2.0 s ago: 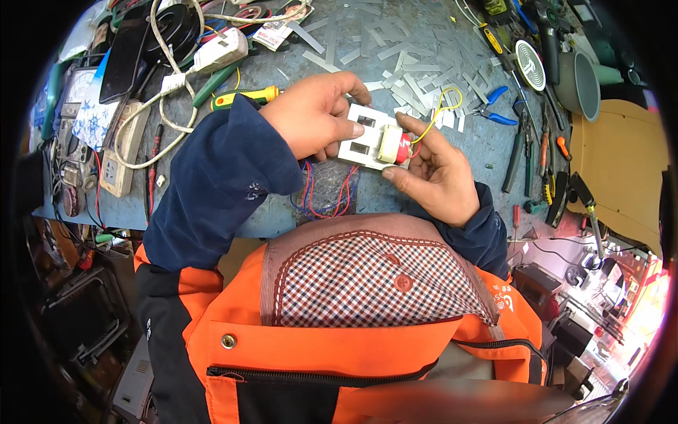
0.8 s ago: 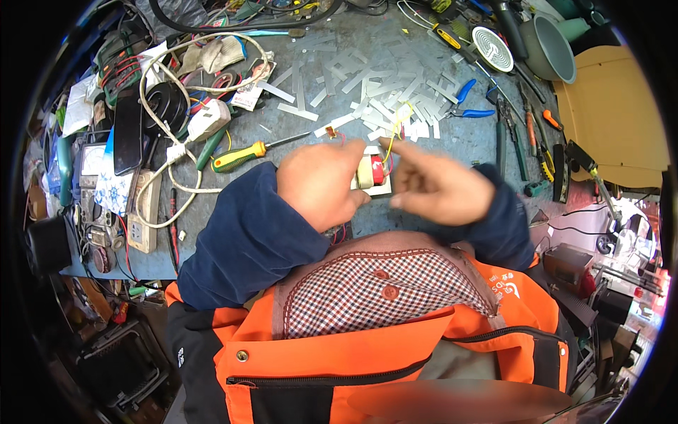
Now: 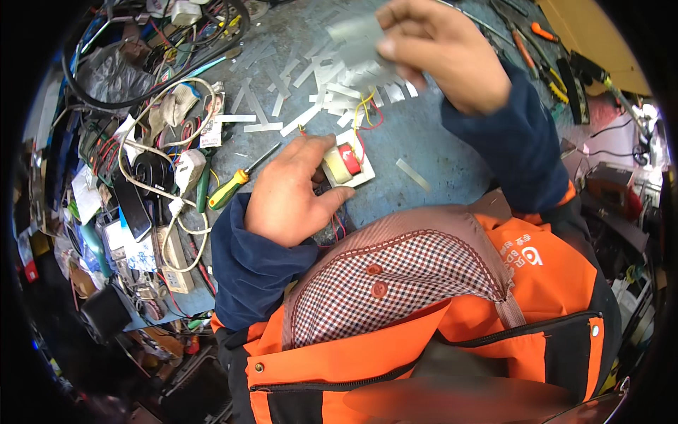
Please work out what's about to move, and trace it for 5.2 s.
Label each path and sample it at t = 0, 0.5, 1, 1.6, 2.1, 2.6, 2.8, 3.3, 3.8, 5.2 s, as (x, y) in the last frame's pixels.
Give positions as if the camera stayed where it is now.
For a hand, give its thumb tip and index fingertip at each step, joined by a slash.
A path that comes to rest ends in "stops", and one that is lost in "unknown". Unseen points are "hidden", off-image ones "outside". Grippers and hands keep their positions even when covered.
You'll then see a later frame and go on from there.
small transformer with red and cream coil and wire leads: (343, 162) (338, 162) (338, 162) (339, 164) (340, 165) (337, 166) (338, 166) (348, 161) (355, 155) (349, 162)
E-shaped steel lamination: (360, 48) (367, 150) (366, 150) (355, 158) hidden hidden hidden hidden hidden hidden
E-shaped steel lamination: hidden hidden hidden hidden hidden hidden (320, 20) (313, 177) (331, 164) hidden
left hand: (346, 194)/(334, 143) (341, 193)/(329, 141) (342, 193)/(330, 141) (340, 195)/(323, 139) (323, 180)/(318, 126) (325, 29)/(334, 6) (310, 24)/(295, 18) (301, 173)/(300, 178) (326, 161)/(314, 138) (357, 187)/(339, 141)
right hand: (380, 52)/(372, 38) (380, 142)/(363, 124) (376, 144)/(359, 124) (358, 157)/(336, 126) (355, 189)/(336, 139) (351, 191)/(335, 141) (351, 192)/(345, 150) (360, 189)/(339, 138) (371, 184)/(350, 131) (381, 168)/(345, 120)

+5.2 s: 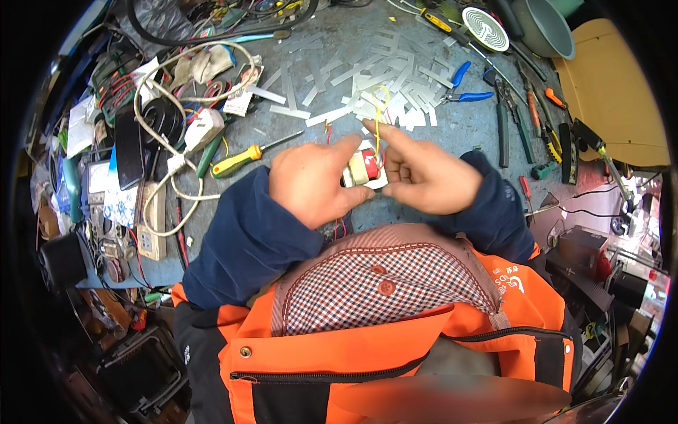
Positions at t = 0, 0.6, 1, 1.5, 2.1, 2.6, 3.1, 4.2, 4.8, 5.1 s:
small transformer with red and cream coil and wire leads: (364, 166) (373, 165) (361, 165) (357, 163) (356, 165) (357, 166) (351, 170) (364, 165) (371, 163) (374, 162)
E-shaped steel lamination: hidden hidden (410, 153) (383, 159) (375, 161) hidden hidden hidden hidden hidden
E-shaped steel lamination: hidden hidden hidden hidden hidden hidden hidden (321, 133) (346, 162) (344, 163)
left hand: (365, 192)/(360, 145) (368, 191)/(368, 136) (358, 193)/(358, 135) (356, 193)/(356, 134) (355, 198)/(350, 142) (350, 191)/(344, 132) (413, 104)/(401, 71) (311, 130)/(308, 124) (341, 165)/(332, 155) (337, 165)/(328, 155)
right hand: (393, 179)/(371, 128) (395, 39)/(404, 24) (416, 137)/(404, 118) (385, 150)/(374, 134) (382, 166)/(370, 133) (366, 193)/(370, 159) (362, 191)/(367, 160) (369, 195)/(366, 146) unknown

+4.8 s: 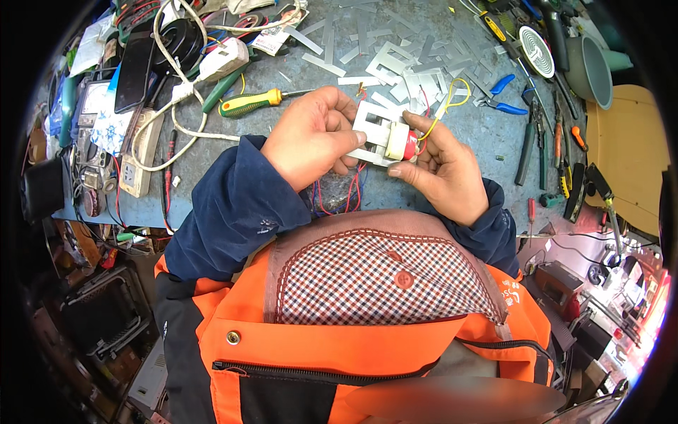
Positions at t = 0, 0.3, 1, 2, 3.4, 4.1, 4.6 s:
small transformer with red and cream coil and wire leads: (396, 142) (398, 142) (399, 141) (394, 145) (374, 140) (379, 142) (384, 145)
E-shaped steel lamination: (390, 64) (390, 64) (390, 64) (387, 65) (408, 146) (401, 145) hidden
left hand: (366, 136)/(358, 123) (362, 134)/(354, 122) (371, 142)/(366, 115) (377, 168)/(396, 115) (370, 171)/(378, 114) (368, 174)/(380, 108) (360, 172)/(381, 117)

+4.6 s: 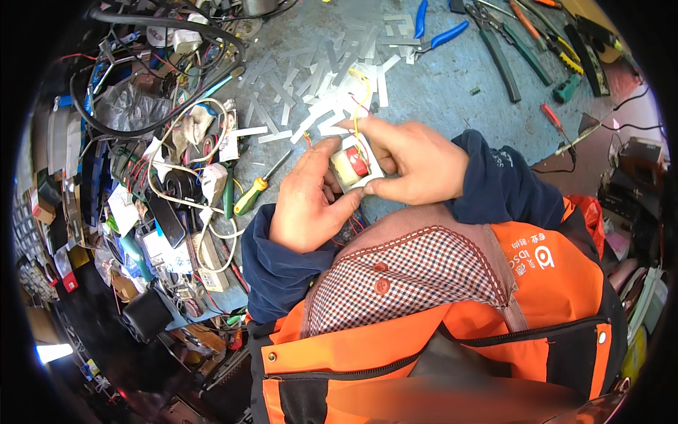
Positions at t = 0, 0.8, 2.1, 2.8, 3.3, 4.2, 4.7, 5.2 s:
small transformer with red and cream coil and wire leads: (352, 164) (348, 166) (364, 153) (361, 156) (359, 156) (354, 161) (358, 164) (358, 155)
E-shaped steel lamination: hidden hidden hidden hidden hidden hidden (356, 46) (390, 23)
left hand: (352, 195)/(337, 142) (351, 94)/(324, 67) (332, 171)/(331, 165) (331, 166)/(328, 138) (334, 169)/(332, 148) (362, 184)/(342, 143) (368, 192)/(345, 140) (371, 186)/(346, 131)
right hand: (375, 182)/(341, 130) (365, 185)/(363, 153) (379, 180)/(357, 131) (386, 176)/(352, 128) (384, 174)/(351, 133) (392, 165)/(334, 112) (366, 46)/(376, 24) (406, 19)/(405, 9)

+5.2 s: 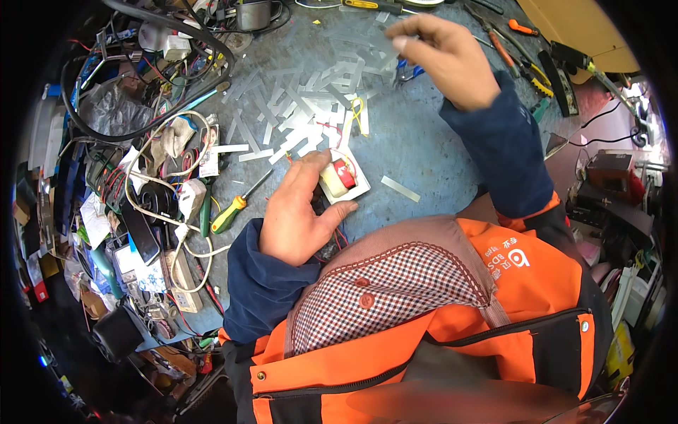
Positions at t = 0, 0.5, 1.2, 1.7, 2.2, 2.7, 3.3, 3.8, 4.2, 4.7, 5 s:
small transformer with red and cream coil and wire leads: (339, 177) (335, 176) (335, 178) (340, 179) (333, 181) (327, 184) (339, 179) (348, 173) (351, 171) (346, 177) (347, 175)
E-shaped steel lamination: (379, 51) (363, 165) (355, 169) hidden hidden hidden hidden hidden hidden hidden hidden
E-shaped steel lamination: hidden hidden hidden hidden hidden (355, 58) (280, 155) (321, 184) (325, 181) hidden hidden
left hand: (350, 207)/(329, 154) (346, 205)/(328, 153) (347, 205)/(328, 151) (349, 210)/(327, 146) (363, 68)/(376, 48) (340, 56)/(334, 48) (268, 173)/(266, 171) (315, 201)/(309, 186) (321, 196)/(313, 171) (346, 208)/(324, 154) (349, 204)/(321, 152)
right hand: (396, 48)/(395, 39) (373, 162)/(358, 139) (360, 165)/(343, 141) (362, 201)/(346, 166) (353, 203)/(329, 154) (350, 205)/(327, 160) (349, 205)/(337, 154) (356, 201)/(344, 144) (361, 198)/(346, 142) (374, 192)/(335, 130) (366, 100)/(355, 81)

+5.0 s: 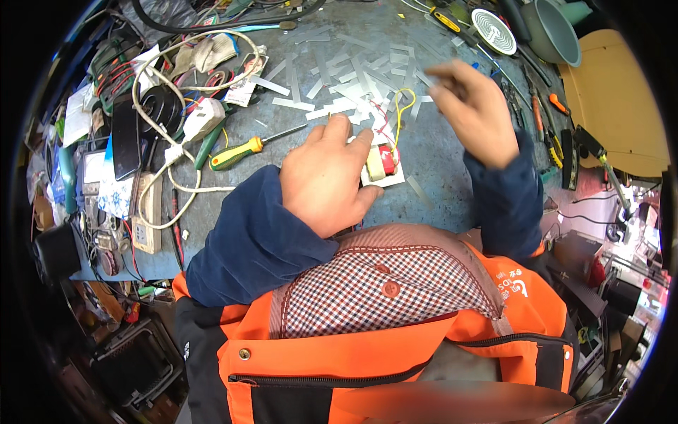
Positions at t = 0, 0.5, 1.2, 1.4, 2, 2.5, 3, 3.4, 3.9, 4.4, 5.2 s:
small transformer with red and cream coil and wire leads: (381, 161) (381, 163) (369, 162) (366, 161) (364, 161) (366, 162) (366, 161) (366, 161) (364, 161) (356, 161) (352, 161)
E-shaped steel lamination: hidden (358, 83) (408, 160) (397, 161) (403, 162) (397, 161) (395, 158) (395, 157) (395, 156) (390, 158) (383, 159)
left hand: (372, 189)/(364, 129) (379, 189)/(374, 140) (371, 192)/(362, 139) (369, 193)/(358, 142) (370, 194)/(357, 142) (370, 194)/(358, 143) (369, 194)/(359, 142) (370, 194)/(359, 142) (369, 194)/(355, 141) (361, 193)/(350, 139) (356, 193)/(347, 136)
right hand: (425, 102)/(419, 81) (359, 95)/(377, 77) (432, 169)/(423, 135) (416, 169)/(405, 141) (424, 162)/(408, 141) (416, 162)/(400, 140) (412, 159)/(400, 137) (413, 158)/(399, 135) (412, 158)/(397, 133) (406, 158)/(392, 133) (394, 163)/(387, 129)

